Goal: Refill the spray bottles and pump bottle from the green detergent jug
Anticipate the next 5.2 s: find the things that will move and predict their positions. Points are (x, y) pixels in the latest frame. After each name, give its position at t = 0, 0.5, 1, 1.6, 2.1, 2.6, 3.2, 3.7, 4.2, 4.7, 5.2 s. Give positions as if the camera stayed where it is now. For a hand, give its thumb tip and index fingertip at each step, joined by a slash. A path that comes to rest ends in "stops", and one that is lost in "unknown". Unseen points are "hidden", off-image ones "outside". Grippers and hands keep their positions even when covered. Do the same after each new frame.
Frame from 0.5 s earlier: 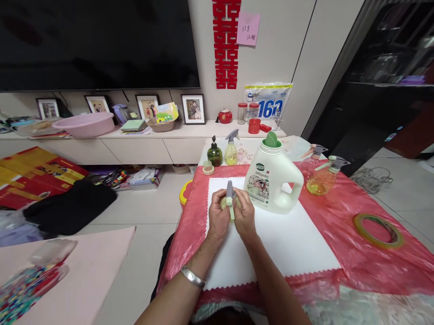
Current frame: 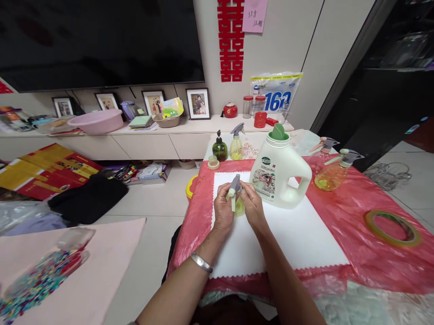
right hand: (242, 190)/(236, 182) (236, 193)/(238, 185) (239, 192)/(237, 186) (241, 192)/(240, 187) (237, 193)/(238, 187) (239, 193)/(237, 190) (240, 192)/(238, 193) (237, 193)/(239, 190) (234, 195)/(239, 189) (233, 195)/(239, 188) (233, 194)/(238, 192)

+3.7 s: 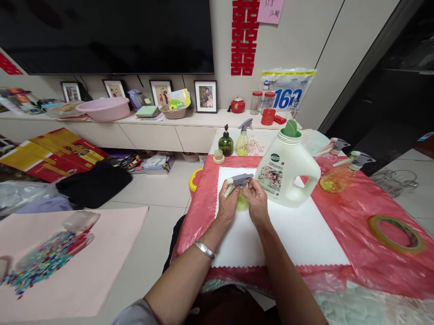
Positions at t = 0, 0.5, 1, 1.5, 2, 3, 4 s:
round yellow spray bottle: (242, 199) (241, 199) (241, 199) (241, 199) (238, 197) (248, 220) (356, 200)
left hand: (240, 185)/(238, 180) (240, 185)/(237, 182) (240, 185)/(237, 182) (240, 184)/(235, 182) (237, 192)/(233, 182) (246, 231)/(247, 205) (238, 227)/(242, 218)
right hand: (242, 188)/(244, 186) (239, 190)/(244, 184) (239, 189)/(244, 183) (238, 189)/(243, 187) (238, 188)/(244, 185) (265, 206)/(267, 195) (383, 184)/(383, 181)

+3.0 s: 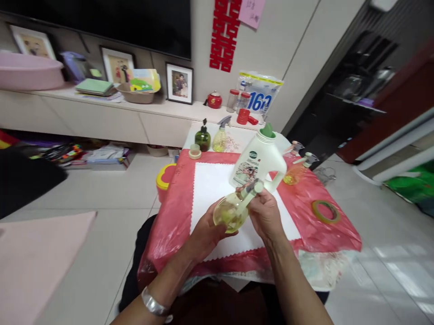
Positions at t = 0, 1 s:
round yellow spray bottle: (231, 212) (307, 190)
left hand: (229, 223)/(228, 198) (217, 220)/(221, 212)
right hand: (248, 197)/(248, 188) (324, 178)/(323, 176)

